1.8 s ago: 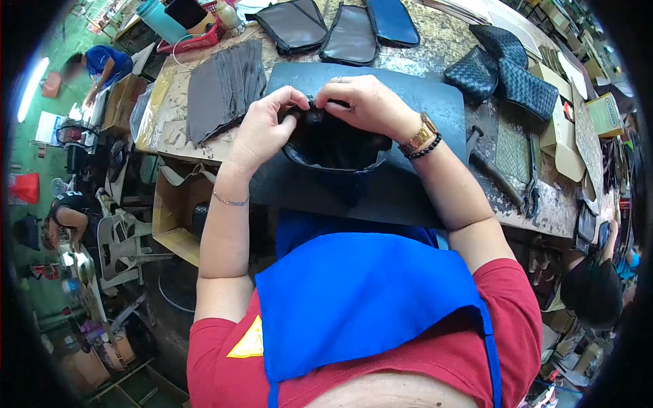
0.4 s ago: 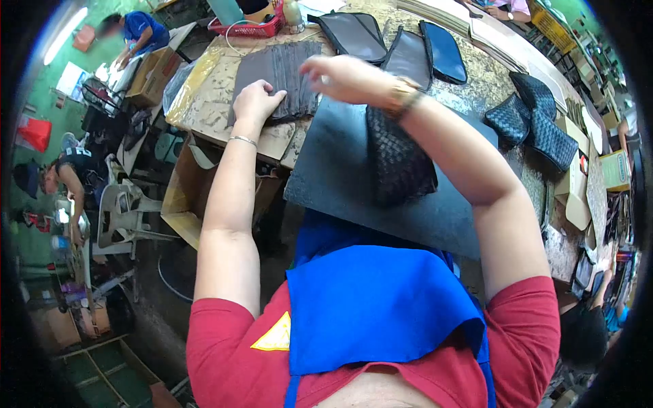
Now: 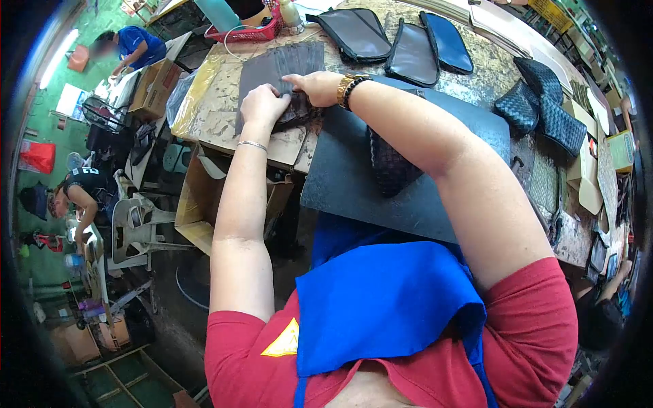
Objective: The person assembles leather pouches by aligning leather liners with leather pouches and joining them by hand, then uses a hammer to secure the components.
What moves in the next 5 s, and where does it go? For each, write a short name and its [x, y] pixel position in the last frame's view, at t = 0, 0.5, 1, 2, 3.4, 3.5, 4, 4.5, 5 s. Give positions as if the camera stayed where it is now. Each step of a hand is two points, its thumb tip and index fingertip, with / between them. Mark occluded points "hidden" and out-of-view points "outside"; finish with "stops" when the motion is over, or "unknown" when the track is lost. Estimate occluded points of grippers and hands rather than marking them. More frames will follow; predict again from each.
black woven leather pouch: [392, 165] [392, 165] [392, 165] [392, 165] [392, 165] [392, 165] [392, 165] [408, 143] [393, 171]
dark brown pouch liner: [262, 78] [262, 94] [188, 82] [475, 290] [521, 162] [518, 160] [530, 145] [531, 126] [411, 148]
left hand: [286, 97]/[275, 97] [233, 82]/[238, 85] [187, 62]/[188, 62] [399, 222]/[417, 205] [441, 153]/[442, 149] [453, 158]/[452, 155] [460, 145]/[453, 129] [406, 92]/[402, 69] [357, 130]/[355, 95]
right hand: [306, 97]/[280, 81] [307, 101]/[289, 98] [299, 90]/[284, 72] [450, 199]/[462, 130] [472, 135]/[475, 119] [464, 132]/[472, 109] [495, 123]/[492, 99] [528, 100]/[523, 81] [411, 160]/[406, 156]

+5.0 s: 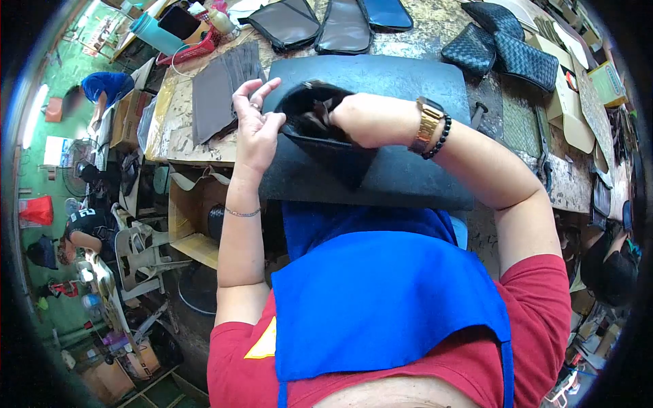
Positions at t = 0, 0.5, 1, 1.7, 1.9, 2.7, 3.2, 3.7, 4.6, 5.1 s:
black woven leather pouch: [332, 145] [338, 151] [333, 145] [333, 148] [334, 146] [335, 145] [335, 146] [337, 146] [333, 122] [321, 114]
dark brown pouch liner: [316, 117] [316, 105] [326, 131] [323, 130] [323, 128] [328, 125] [327, 125] [330, 125] [347, 106] [344, 96]
left hand: [278, 115]/[268, 83] [307, 121]/[300, 116] [300, 130]/[290, 127] [298, 124]/[300, 118] [300, 118]/[303, 113] [304, 110]/[296, 116] [306, 107]/[297, 114] [306, 105]/[298, 110] [267, 79]/[257, 63] unknown
right hand: [345, 130]/[341, 127] [319, 149]/[324, 131] [321, 112]/[315, 100] [323, 108]/[323, 101] [326, 107]/[327, 95] [328, 102]/[336, 97] [325, 102]/[336, 93] [330, 99]/[326, 81] [348, 80]/[353, 69] unknown

